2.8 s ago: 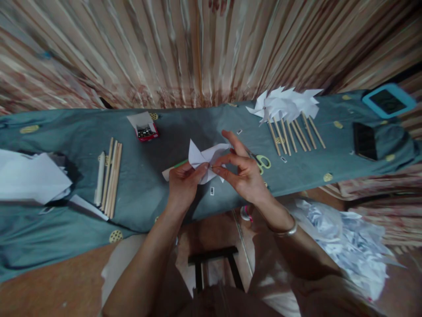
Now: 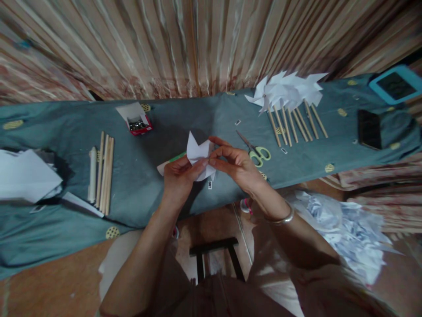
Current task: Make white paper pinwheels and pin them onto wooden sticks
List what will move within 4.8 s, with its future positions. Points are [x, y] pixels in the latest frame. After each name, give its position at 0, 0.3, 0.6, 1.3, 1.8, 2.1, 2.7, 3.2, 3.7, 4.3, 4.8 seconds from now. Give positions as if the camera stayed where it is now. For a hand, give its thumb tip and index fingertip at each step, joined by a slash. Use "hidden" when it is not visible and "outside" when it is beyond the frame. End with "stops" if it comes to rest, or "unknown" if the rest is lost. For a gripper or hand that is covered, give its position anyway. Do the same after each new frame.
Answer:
right hand: [207, 163]/[210, 162] [208, 162]/[212, 159] [207, 161]/[217, 132] [210, 162]/[211, 155] [208, 161]/[210, 155] [208, 160]/[209, 155] [207, 161]/[210, 157] [206, 161]/[209, 157] [206, 160]/[208, 157] [205, 161]/[207, 157] [204, 161]/[204, 161]

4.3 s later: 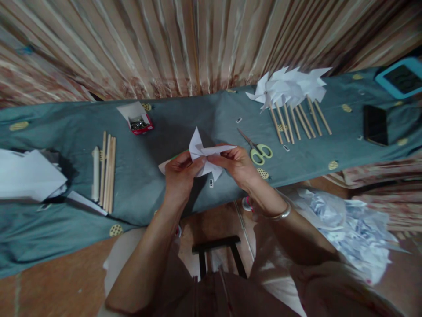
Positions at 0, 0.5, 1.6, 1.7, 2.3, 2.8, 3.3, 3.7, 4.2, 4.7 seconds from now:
white paper pinwheel: [206, 155] [207, 155] [207, 158] [206, 157] [201, 154] [201, 155] [219, 156] [222, 156] [220, 157] [216, 183]
wooden stick: [113, 174] [113, 174] [113, 174] [113, 174] [113, 174] [113, 174] [113, 174] [110, 172] [119, 170] [204, 185]
metal thumbtack: hidden [206, 157] [206, 159] [205, 159] hidden hidden [219, 156] [222, 156] [220, 159] hidden
left hand: [208, 158]/[204, 152] [207, 158]/[203, 153] [208, 159]/[203, 155] [209, 159]/[202, 155] [205, 156]/[199, 154] [204, 157]/[198, 154] [124, 154]/[125, 151] [115, 167]/[115, 160] [123, 166]/[124, 161] [212, 186]/[206, 181]
right hand: [206, 159]/[207, 155] [205, 159]/[205, 159] [205, 161]/[205, 161] [205, 161]/[204, 160] [203, 159]/[202, 157] [202, 160]/[203, 159] [221, 158]/[221, 156] [225, 158]/[224, 157] [223, 161]/[222, 159] [222, 183]/[216, 181]

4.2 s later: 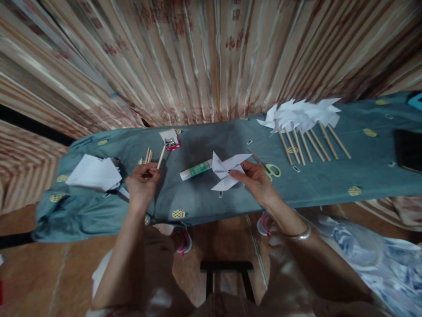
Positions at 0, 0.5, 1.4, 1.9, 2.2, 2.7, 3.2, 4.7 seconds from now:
white paper pinwheel: [228, 171] [221, 189] [236, 186] [236, 187] [240, 180] [240, 171] [224, 187] [223, 203]
wooden stick: [156, 174] [214, 191] [223, 198] [223, 200] [223, 200] [224, 203] [217, 230] [223, 243]
metal thumbtack: [228, 172] hidden hidden hidden hidden [240, 171] hidden hidden
left hand: [159, 172]/[160, 169] [219, 191]/[216, 189] [230, 190]/[227, 195] [234, 193]/[228, 197] [236, 194]/[230, 200] [236, 190]/[233, 195] [228, 213]/[223, 209] [227, 227]/[226, 223]
right hand: [230, 173]/[231, 173] [226, 190]/[222, 188] [248, 184]/[244, 179] [250, 184]/[245, 181] [247, 179]/[244, 176] [241, 171]/[239, 171] [223, 189]/[226, 187] [226, 201]/[226, 201]

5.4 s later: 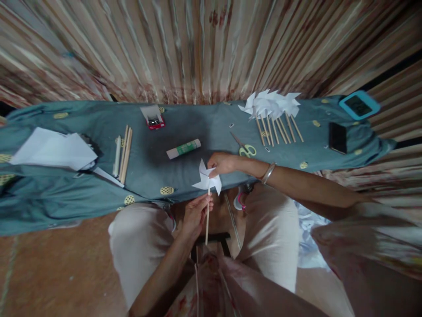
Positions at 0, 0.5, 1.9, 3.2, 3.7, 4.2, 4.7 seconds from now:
white paper pinwheel: [208, 178] [209, 170] [213, 130] [211, 129] [216, 132] [214, 131] [211, 130]
wooden stick: [208, 212] [209, 205] [207, 159] stops
left hand: [213, 197]/[210, 195] [215, 192]/[210, 189] [214, 150]/[209, 149] [214, 148]/[208, 148] [216, 152]/[210, 152] [215, 151]/[208, 150] [213, 151]/[207, 149]
right hand: [211, 177]/[214, 176] [208, 173]/[212, 171] [225, 132]/[225, 138] [214, 141]/[213, 149] [231, 127]/[228, 131] [227, 130]/[225, 134] [223, 133]/[222, 137]

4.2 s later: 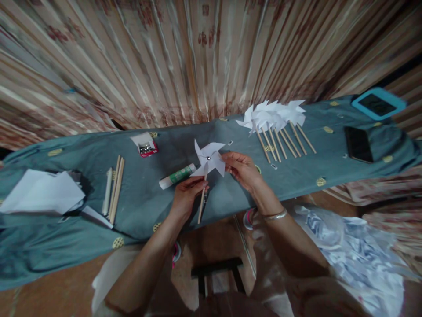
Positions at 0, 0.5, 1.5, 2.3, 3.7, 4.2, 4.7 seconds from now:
white paper pinwheel: [208, 158] [205, 157] [211, 161] [217, 166] [212, 163] [208, 160] [209, 160]
wooden stick: [203, 192] [203, 189] [206, 197] [209, 201] [208, 198] [207, 195] [207, 193]
metal thumbtack: [208, 158] [205, 157] [211, 161] [218, 166] [212, 163] [208, 160] [209, 160]
left hand: [211, 182]/[205, 178] [209, 181]/[203, 176] [213, 187]/[208, 182] [218, 192]/[214, 188] [214, 188]/[210, 183] stops
right hand: [223, 158]/[222, 159] [219, 162]/[219, 163] [230, 151]/[229, 152] [216, 162]/[225, 163] [222, 163]/[221, 152] [218, 163]/[223, 151] [216, 163]/[222, 153]

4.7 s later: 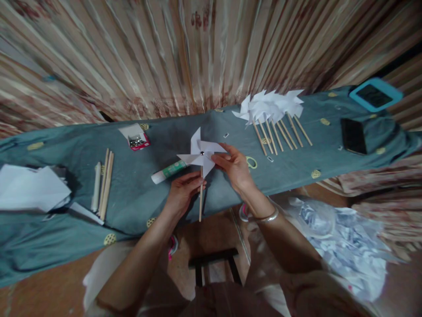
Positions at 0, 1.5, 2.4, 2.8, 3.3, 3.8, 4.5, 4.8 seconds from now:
right hand: [210, 156]/[216, 145] [207, 160]/[211, 170] [219, 146]/[219, 162] [219, 150]/[222, 157] [215, 153]/[220, 164] [208, 159]/[211, 168] [204, 166]/[205, 174] [225, 148]/[226, 160]

